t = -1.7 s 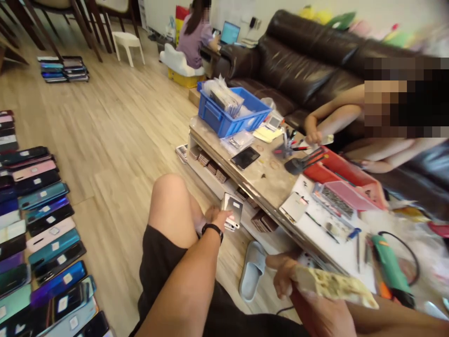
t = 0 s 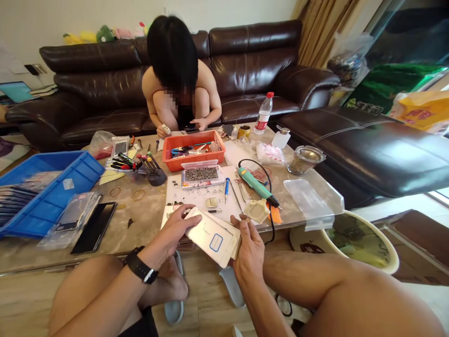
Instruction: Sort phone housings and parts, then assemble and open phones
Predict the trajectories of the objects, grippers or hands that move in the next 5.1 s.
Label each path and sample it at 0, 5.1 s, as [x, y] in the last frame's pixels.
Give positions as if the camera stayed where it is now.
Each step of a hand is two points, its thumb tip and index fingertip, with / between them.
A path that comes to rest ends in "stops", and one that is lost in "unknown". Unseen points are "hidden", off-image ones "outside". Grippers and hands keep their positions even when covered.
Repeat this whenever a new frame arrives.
stack of pale phone housings with stickers: [213, 237] [192, 238]
pale green popsicle: [257, 212] [230, 241]
left hand: [204, 215]/[198, 208] [199, 237]/[187, 235]
right hand: [244, 219]/[241, 217] [228, 237]/[221, 223]

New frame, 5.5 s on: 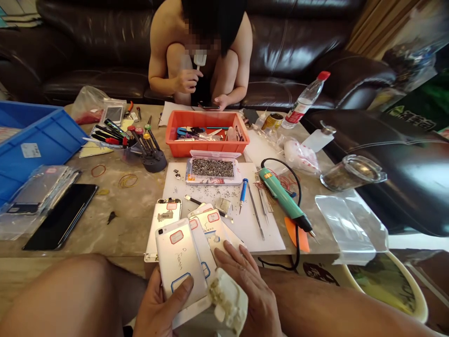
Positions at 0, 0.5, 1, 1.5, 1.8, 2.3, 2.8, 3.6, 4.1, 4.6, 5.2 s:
stack of pale phone housings with stickers: [182, 264] [181, 267] [171, 272] [174, 270] [174, 270] [173, 270] [173, 272] [111, 267] [99, 233] [119, 216] [127, 213]
pale green popsicle: [229, 299] [243, 280] [248, 271] [244, 270] [245, 271] [246, 277] [245, 273] [244, 278] [243, 281] [249, 283] [245, 283]
left hand: [196, 273]/[178, 251] [190, 276]/[179, 252] [182, 281]/[175, 260] [182, 277]/[179, 253] [181, 276]/[179, 254] [180, 279]/[178, 256] [179, 279]/[176, 257] [122, 270]/[123, 247] [104, 236]/[108, 218] [119, 220]/[121, 205] [116, 222]/[113, 203]
right hand: [229, 273]/[217, 267] [239, 270]/[228, 249] [243, 265]/[235, 245] [243, 267]/[234, 247] [242, 268]/[232, 250] [240, 274]/[232, 254] [243, 274]/[230, 255] unknown

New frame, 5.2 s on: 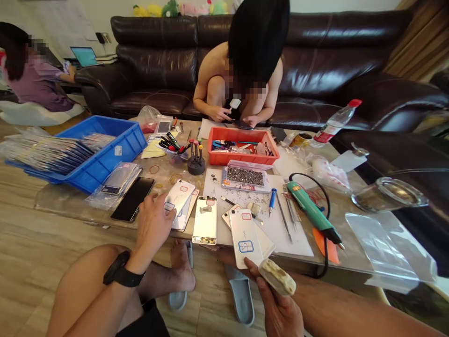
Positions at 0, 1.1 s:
pale green popsicle: [278, 277] [288, 274]
left hand: [172, 208]/[169, 194] [211, 235]/[200, 223]

